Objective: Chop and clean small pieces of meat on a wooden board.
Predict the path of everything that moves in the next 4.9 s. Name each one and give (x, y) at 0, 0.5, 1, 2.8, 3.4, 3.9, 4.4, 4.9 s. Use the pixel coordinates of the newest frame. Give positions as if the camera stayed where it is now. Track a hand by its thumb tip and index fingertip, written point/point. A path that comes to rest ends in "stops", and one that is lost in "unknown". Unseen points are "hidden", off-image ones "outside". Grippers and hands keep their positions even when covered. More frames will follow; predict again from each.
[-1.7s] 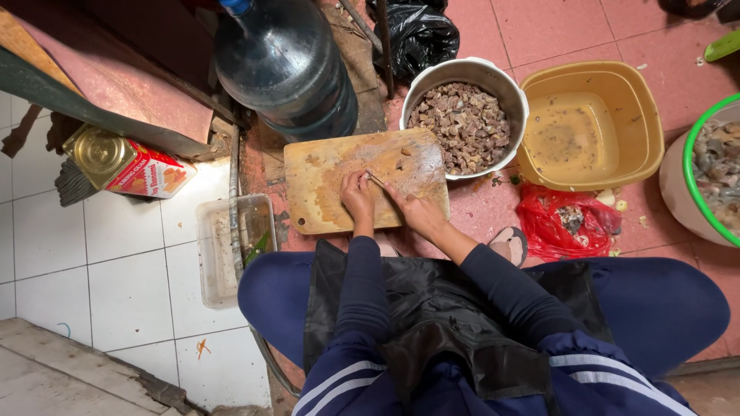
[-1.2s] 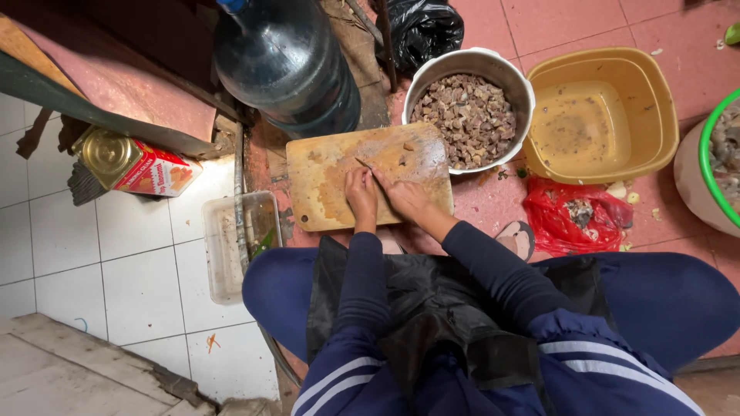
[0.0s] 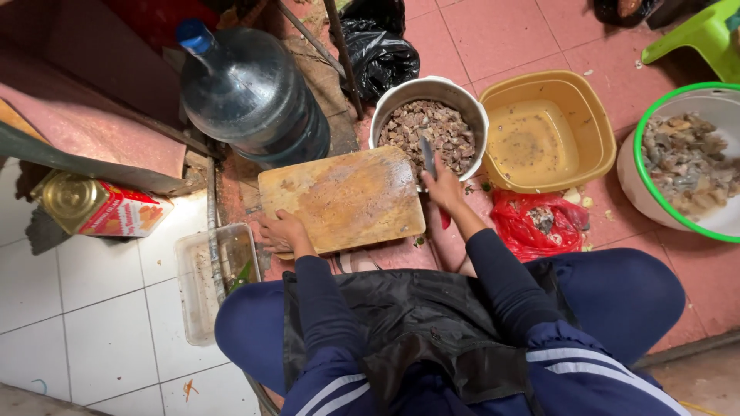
red-handled knife: (432, 173) (377, 166) (473, 116) hidden hidden hidden hidden hidden
wooden cutting board: (341, 201) (315, 216) stops
metal pot of chopped meat: (429, 133) (429, 133) (429, 133) (429, 133) (425, 134) (422, 149) (418, 137) (401, 144)
left hand: (278, 212)/(263, 214) (259, 257)/(247, 277) (310, 201)/(278, 201) (410, 189)/(420, 162) (414, 183)/(424, 164) (374, 130)/(367, 108) (368, 142)/(359, 132) (367, 146)/(357, 142)
right hand: (419, 175)/(432, 154) (369, 175)/(371, 149) (471, 122)/(470, 112) unknown

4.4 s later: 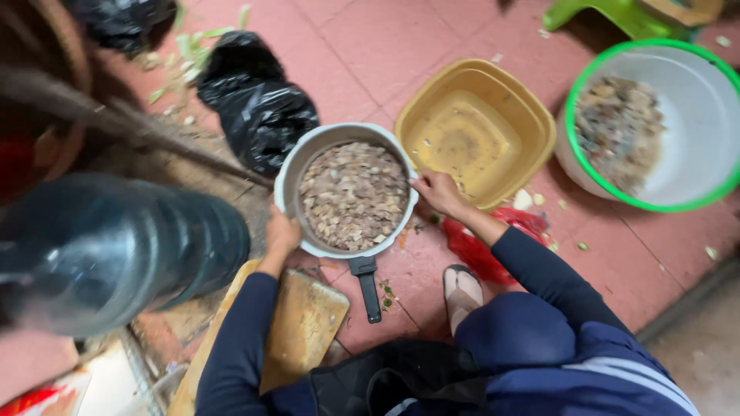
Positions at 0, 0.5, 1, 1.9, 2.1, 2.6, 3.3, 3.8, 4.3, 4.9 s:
metal pot of chopped meat: (347, 191) (332, 197) (334, 189) (344, 182) (348, 181) (357, 188) (401, 183) (505, 178) outside outside
yellow plastic basin: (474, 134) (468, 138) (526, 173) (634, 288) (636, 280) (646, 279) (646, 279) (646, 279) hidden hidden
left hand: (294, 219)/(279, 209) (295, 224)/(282, 220) (297, 220)/(276, 211) (301, 227)/(278, 201) (299, 222)/(275, 197) (297, 207)/(288, 201) (336, 218)/(330, 206) (389, 229)/(373, 210) outside outside
right hand: (416, 184)/(426, 184) (499, 180)/(511, 182) (572, 239)/(581, 223) (628, 351)/(637, 348) (639, 344)/(633, 346) (434, 198)/(441, 198) (465, 148)/(470, 144) (736, 88)/outside unknown

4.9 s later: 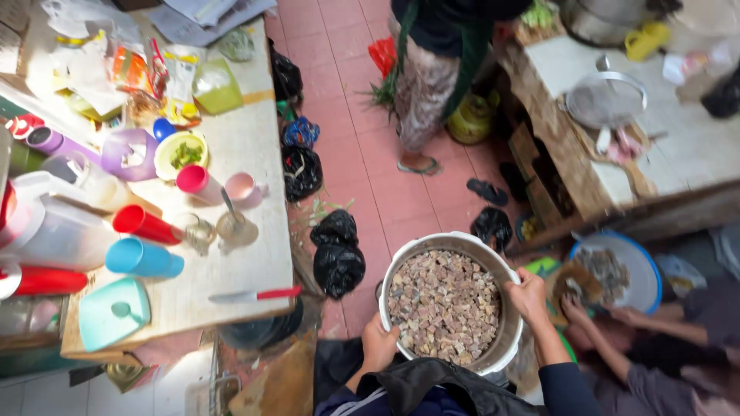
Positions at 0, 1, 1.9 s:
metal pot of chopped meat: (451, 303) (337, 71) outside
left hand: (393, 331)/(395, 319) (312, 105)/(311, 107) outside
right hand: (512, 285)/(510, 287) (367, 40)/(371, 40) outside

